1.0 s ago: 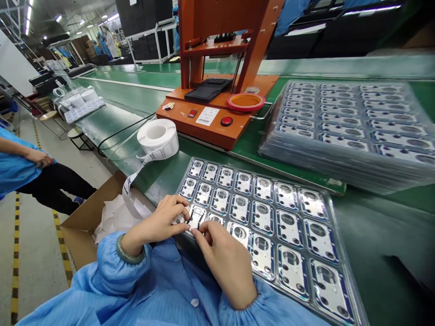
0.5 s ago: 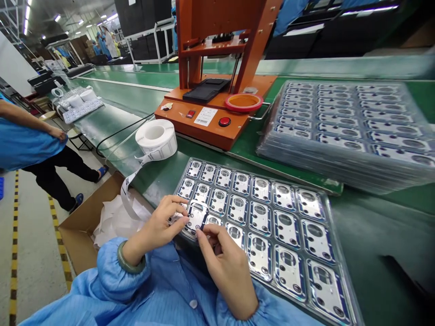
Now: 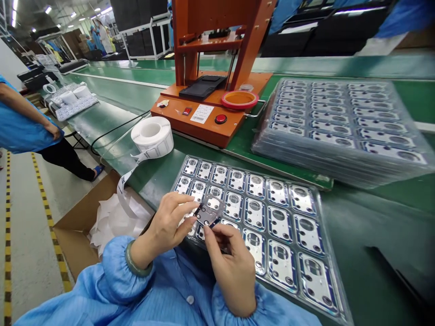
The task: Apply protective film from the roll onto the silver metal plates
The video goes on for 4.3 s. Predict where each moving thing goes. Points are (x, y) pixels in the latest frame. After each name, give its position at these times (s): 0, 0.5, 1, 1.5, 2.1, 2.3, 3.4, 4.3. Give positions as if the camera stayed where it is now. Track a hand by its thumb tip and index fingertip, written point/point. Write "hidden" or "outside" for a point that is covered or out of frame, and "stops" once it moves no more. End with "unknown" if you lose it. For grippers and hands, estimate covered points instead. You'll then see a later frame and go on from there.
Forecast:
silver metal plate: (209, 211) (212, 213) (210, 213) (205, 214) (201, 216) (197, 218) (190, 220) (189, 220)
left hand: (190, 219)/(196, 205) (191, 207)/(203, 212) (197, 213)/(200, 218) (194, 213)/(193, 224) (193, 210)/(193, 218) (191, 210)/(190, 220) (185, 206)/(189, 216) (185, 206)/(188, 212)
right hand: (206, 228)/(208, 231) (209, 228)/(211, 231) (208, 229)/(208, 231) (205, 230)/(205, 234) (201, 231)/(202, 234) (199, 232)/(200, 236) (194, 236)/(194, 242) (194, 235)/(193, 241)

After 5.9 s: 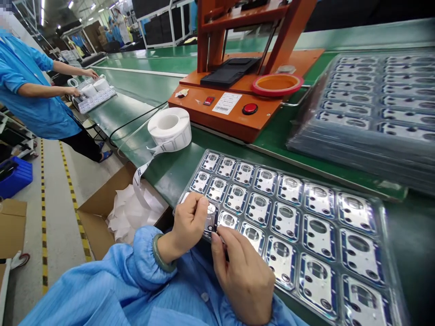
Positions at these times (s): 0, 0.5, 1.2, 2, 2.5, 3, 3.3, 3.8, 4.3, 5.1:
silver metal plate: (209, 218) (210, 219) (207, 216) (215, 224) (225, 240) (226, 246) (228, 248) (225, 244) (221, 241) (224, 245)
left hand: (203, 199)/(206, 208) (204, 199)/(206, 210) (201, 199)/(204, 209) (208, 204)/(212, 213) (222, 219)/(222, 229) (228, 226)/(228, 236) (228, 227)/(229, 237) (225, 219)/(226, 230) (227, 229)/(224, 233) (218, 221)/(228, 229)
right hand: (214, 235)/(216, 229) (215, 234)/(217, 229) (230, 235)/(224, 230) (223, 236)/(218, 247) (235, 238)/(229, 250) (243, 237)/(230, 244) (242, 236)/(230, 244) (231, 237)/(233, 256) (226, 236)/(227, 254) (231, 237)/(230, 253)

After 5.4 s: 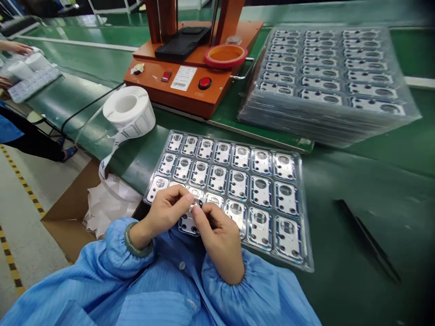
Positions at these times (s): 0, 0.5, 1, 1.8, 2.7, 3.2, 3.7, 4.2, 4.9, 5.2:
silver metal plate: (190, 217) (194, 216) (194, 221) (193, 213) (182, 198) (173, 196) stops
white backing strip of film roll: (103, 164) (103, 164) (103, 164) (103, 164) (103, 164) (103, 164) (103, 164) (105, 167) (109, 160) (113, 159)
left hand: (194, 196)/(190, 206) (192, 192)/(190, 203) (195, 197)/(190, 206) (188, 193)/(183, 203) (174, 181)/(174, 190) (170, 184)/(168, 188) (150, 182)/(148, 177) (103, 175)/(98, 175) (105, 168)/(112, 169) (112, 165)/(116, 165)
right hand: (196, 208)/(197, 223) (197, 206)/(199, 222) (205, 204)/(200, 214) (202, 205)/(198, 217) (192, 214)/(190, 217) (192, 209)/(188, 210) stops

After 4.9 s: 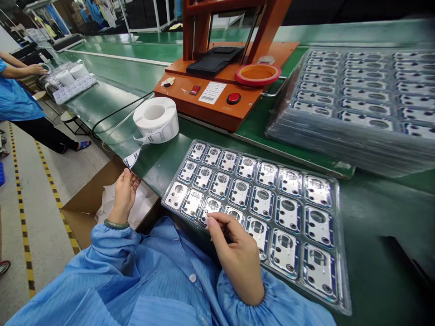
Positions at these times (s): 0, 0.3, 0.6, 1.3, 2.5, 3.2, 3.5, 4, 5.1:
clear protective film piece with dark edges: hidden hidden hidden hidden (167, 181) (183, 190) (181, 195) (185, 190) (177, 192)
white backing strip of film roll: (131, 160) (134, 160) (133, 160) (129, 163) (141, 166) stops
left hand: (127, 168)/(132, 170) (132, 165)/(136, 166) (131, 168)/(130, 166) (122, 167)/(122, 166) (161, 188)/(158, 184) (174, 193)/(173, 189) (174, 192)/(169, 181) (171, 193)/(175, 190) (170, 197)/(169, 196)
right hand: (210, 218)/(206, 218) (211, 219)/(207, 218) (211, 220)/(206, 220) (209, 219)/(206, 218) (210, 218)/(207, 216) (192, 201)/(190, 207) (192, 203)/(188, 206) (191, 202)/(188, 207) (179, 202)/(178, 209)

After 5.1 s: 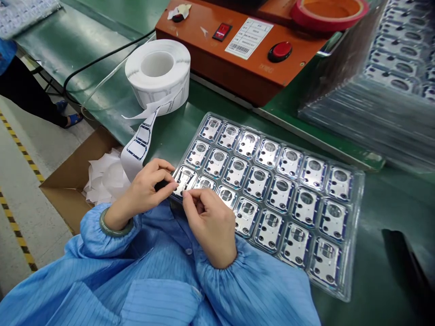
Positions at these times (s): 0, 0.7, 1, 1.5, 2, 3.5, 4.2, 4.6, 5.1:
silver metal plate: (184, 180) (184, 180) (184, 180) (184, 180) (183, 181) (235, 190) (236, 195) (231, 194) (219, 200)
left hand: (174, 185)/(174, 184) (175, 184)/(174, 184) (175, 184)/(175, 183) (176, 185)/(176, 183) (172, 187)/(174, 185) (214, 200)/(213, 194) (219, 207)/(221, 182) (215, 199)/(220, 184) (210, 195)/(215, 187)
right hand: (187, 192)/(185, 200) (187, 192)/(185, 200) (186, 192)/(185, 199) (188, 195)/(186, 201) (184, 194)/(186, 201) (240, 215)/(237, 214) (239, 216)/(240, 216) (233, 216)/(235, 218) (228, 220)/(230, 222)

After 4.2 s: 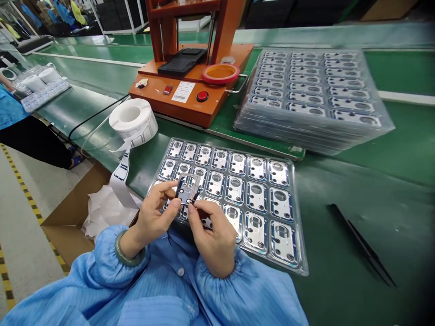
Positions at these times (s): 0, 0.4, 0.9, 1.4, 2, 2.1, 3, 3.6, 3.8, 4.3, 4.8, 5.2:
silver metal plate: (188, 191) (186, 191) (177, 197) (174, 200) (173, 201) (172, 201) (172, 200) (176, 204) (183, 211) (190, 224) (190, 220) (183, 210)
left hand: (177, 202)/(176, 183) (175, 197)/(175, 185) (169, 193)/(172, 187) (165, 190)/(170, 187) (164, 191)/(170, 187) (164, 190)/(169, 188) (165, 188)/(169, 189) (169, 189)/(173, 193) (177, 195)/(179, 201) (186, 207)/(188, 213) (186, 204)/(188, 209) (185, 203)/(186, 205)
right hand: (192, 207)/(191, 206) (189, 208)/(188, 207) (186, 211)/(184, 211) (183, 214)/(180, 215) (181, 217)/(178, 219) (183, 217)/(178, 217) (191, 214)/(185, 206) (183, 215)/(182, 224) (191, 212)/(188, 222) (200, 210)/(194, 224) (194, 210)/(192, 225) (185, 211)/(188, 227)

